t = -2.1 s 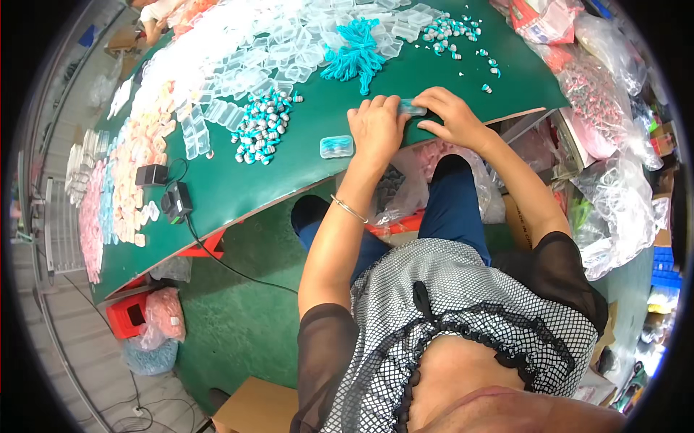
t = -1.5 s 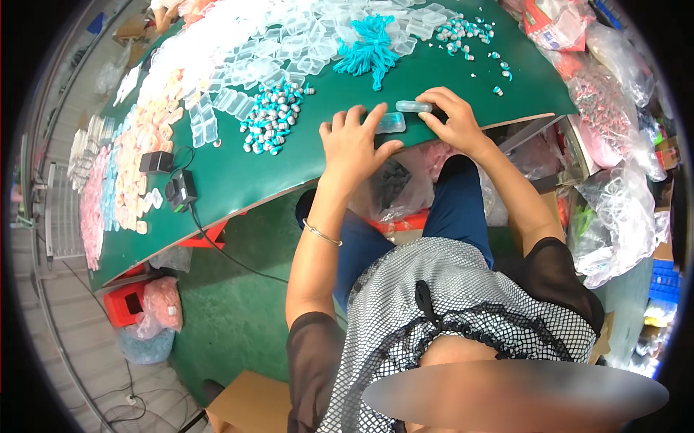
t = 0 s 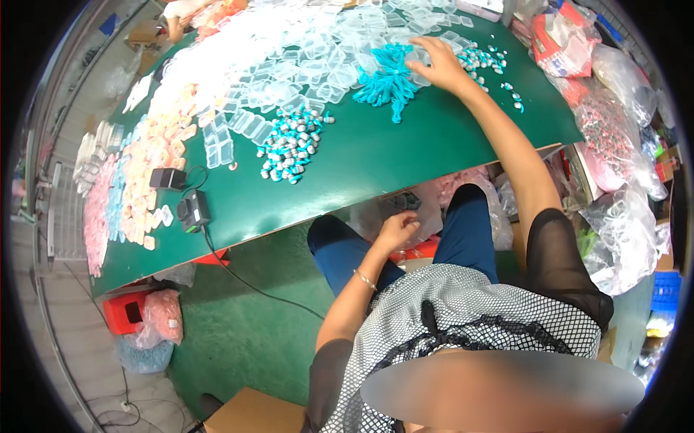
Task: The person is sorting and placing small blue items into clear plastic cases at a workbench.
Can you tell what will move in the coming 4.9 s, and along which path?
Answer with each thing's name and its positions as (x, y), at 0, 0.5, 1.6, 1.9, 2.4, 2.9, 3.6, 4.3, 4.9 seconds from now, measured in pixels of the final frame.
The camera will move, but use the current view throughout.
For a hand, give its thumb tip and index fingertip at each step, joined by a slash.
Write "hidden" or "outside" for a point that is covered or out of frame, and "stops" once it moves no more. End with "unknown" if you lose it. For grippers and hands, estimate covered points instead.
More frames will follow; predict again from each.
clear plastic case: hidden (420, 97) (426, 152) (424, 153) (409, 149) (414, 150) (422, 149) (417, 156) (423, 162)
coiled blue cord: hidden hidden (457, 115) (457, 115) (457, 115) (457, 115) (456, 113) (421, 166) (424, 163)
blue and grey earplug: hidden hidden (368, 150) (373, 151) (385, 154) (417, 155) (426, 157) hidden hidden
left hand: (417, 226)/(414, 216) (344, 148)/(336, 137) (375, 156)/(368, 148) (376, 157)/(370, 149) (384, 158)/(380, 150) (419, 162)/(412, 157) (429, 170)/(415, 148) (419, 182)/(415, 156) (419, 181)/(404, 147)
right hand: (406, 68)/(406, 46) (379, 71)/(384, 56) (439, 151)/(431, 138) (443, 158)/(445, 152) (425, 152)/(428, 142) (457, 140)/(456, 130) (457, 116)/(455, 108) (430, 160)/(426, 151) (429, 151)/(429, 140)

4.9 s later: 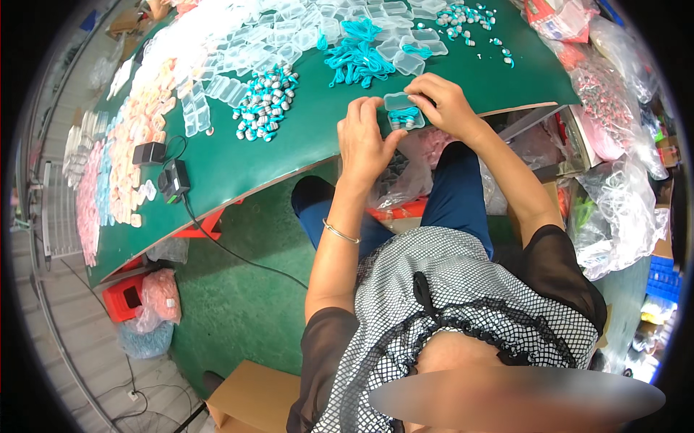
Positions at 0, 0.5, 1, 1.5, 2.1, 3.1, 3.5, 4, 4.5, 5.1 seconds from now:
clear plastic case: (403, 113) (393, 119) (337, 123) (331, 125) stops
clear plastic case: (399, 58) (399, 58) (399, 58) (410, 72) (389, 103) (401, 102) (405, 103) (405, 105) (404, 103) (401, 101)
coiled blue cord: (416, 50) (416, 50) (418, 48) (428, 73) (421, 97) (413, 91) (423, 88) stops
left hand: (400, 134)/(382, 98) (387, 128)/(380, 112) (335, 139)/(331, 123) (318, 96)/(311, 89) (291, 80)/(290, 80) (379, 101)/(378, 102) (396, 103)/(394, 100) (398, 113)/(395, 102) (408, 128)/(398, 111) (408, 124)/(401, 111)
right hand: (410, 102)/(409, 91) (396, 123)/(391, 111) (414, 53)/(408, 34) (428, 81)/(427, 68) (421, 107)/(416, 94) (414, 98)/(410, 85) (425, 90)/(422, 79) (420, 27)/(411, 21) (422, 74)/(420, 65) (412, 111)/(412, 104)

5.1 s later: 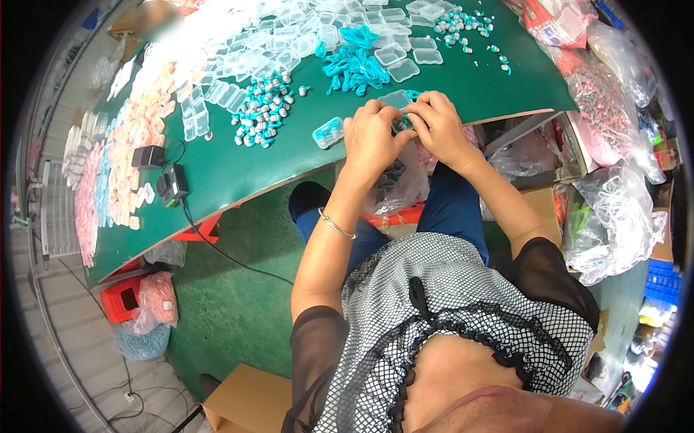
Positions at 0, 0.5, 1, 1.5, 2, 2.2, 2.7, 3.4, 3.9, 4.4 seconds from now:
clear plastic case: (399, 108) (405, 110) (401, 110) (405, 109) (409, 118) (410, 115) (408, 117) (379, 121) (374, 125) (374, 125)
clear plastic case: (397, 62) (397, 62) (397, 62) (397, 62) (397, 62) (397, 62) (397, 62) (413, 94) (413, 92) (413, 99)
coiled blue cord: (413, 95) (419, 97) (408, 123) (413, 114) (409, 117) hidden hidden hidden hidden hidden
left hand: (406, 131)/(399, 119) (406, 133)/(400, 114) (407, 133)/(400, 111) (407, 133)/(401, 109) (404, 131)/(396, 105) (403, 128)/(398, 106) (403, 129)/(397, 114) (378, 131)/(369, 113) (304, 91)/(303, 87) (329, 95)/(321, 88)
right hand: (410, 118)/(410, 111) (429, 100)/(424, 90) (417, 119)/(411, 113) (412, 99)/(408, 86) (429, 122)/(421, 109) (424, 124)/(417, 109) (415, 121)/(413, 108) (422, 97)/(418, 91) (429, 106)/(433, 100) (437, 58)/(434, 55)

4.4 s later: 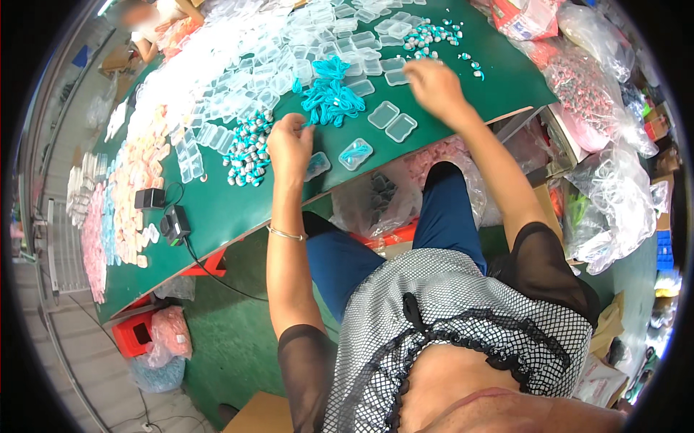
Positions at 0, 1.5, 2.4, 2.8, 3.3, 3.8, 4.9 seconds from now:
clear plastic case: (391, 121) (397, 129) (385, 130) (388, 129) (394, 133) (390, 139) (393, 141)
coiled blue cord: hidden (359, 98) (390, 138) (393, 134) (393, 137) (390, 141) hidden
left hand: (311, 128)/(303, 122) (401, 148)/(389, 131) (395, 153)/(379, 129) (395, 151)/(383, 134) (396, 154)/(380, 128) (392, 156)/(375, 141) (381, 155)/(377, 133)
right hand: (409, 77)/(406, 74) (367, 100)/(366, 92) (402, 133)/(396, 130) (392, 116)/(385, 106) (396, 126)/(394, 116) (403, 134)/(401, 128) (401, 153)/(397, 139)

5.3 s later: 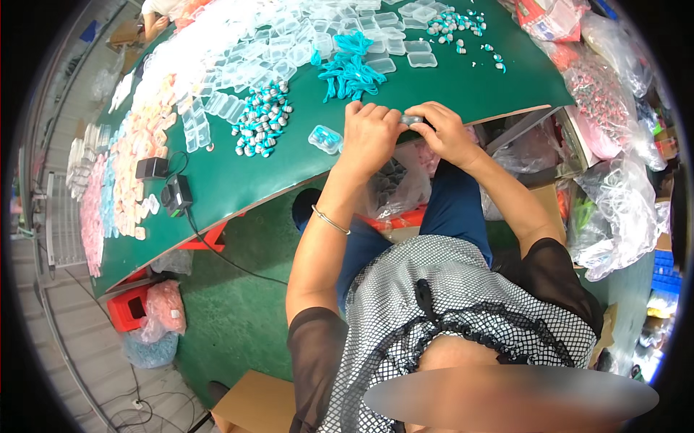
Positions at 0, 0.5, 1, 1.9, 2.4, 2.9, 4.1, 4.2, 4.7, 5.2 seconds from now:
clear plastic case: (411, 119) (389, 128) (391, 124) (381, 124) (381, 125) (382, 118) (380, 112) (380, 113) (373, 117) (365, 123)
clear plastic case: (420, 54) (420, 61) (408, 107) (394, 105) stops
left hand: (403, 127)/(397, 121) (381, 146)/(378, 129) (384, 141)/(378, 120) (378, 136)/(372, 119) (365, 145)/(351, 122) (365, 146)/(354, 126) (383, 126)/(357, 105) (383, 126)/(358, 106) (374, 131)/(358, 115) (366, 135)/(352, 127)
right hand: (414, 126)/(411, 113) (427, 76)/(426, 70) (423, 126)/(421, 120) (391, 130)/(385, 116) (403, 126)/(397, 108) (392, 132)/(383, 109) (388, 125)/(378, 99) (388, 125)/(378, 99) (382, 131)/(372, 104) (377, 136)/(365, 109)

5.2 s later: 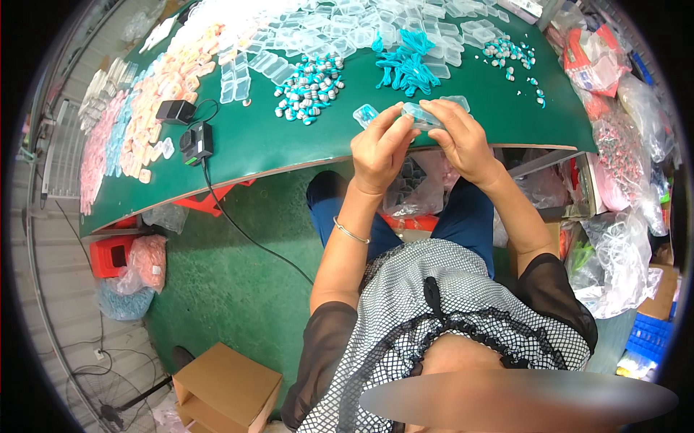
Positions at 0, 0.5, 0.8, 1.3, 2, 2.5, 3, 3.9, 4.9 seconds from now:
clear plastic case: (365, 116) (365, 116) (365, 116) (365, 116) (377, 116) (389, 140) hidden hidden hidden
clear plastic case: (421, 116) (419, 120) (422, 133) (419, 131) (398, 139) (429, 184) (419, 188) hidden hidden
left hand: (417, 128)/(409, 115) (414, 134)/(401, 112) (427, 143)/(419, 117) (419, 138)/(413, 122) (378, 130)/(369, 109) (390, 154)/(384, 131) (408, 190)/(405, 186) (381, 179)/(380, 176) (331, 93)/(329, 88)
right hand: (428, 131)/(424, 103) (430, 134)/(423, 108) (429, 143)/(424, 118) (427, 138)/(422, 118) (403, 152)/(396, 123) (430, 193)/(427, 172) (409, 188)/(409, 180) (431, 190)/(426, 182) (445, 135)/(443, 122)

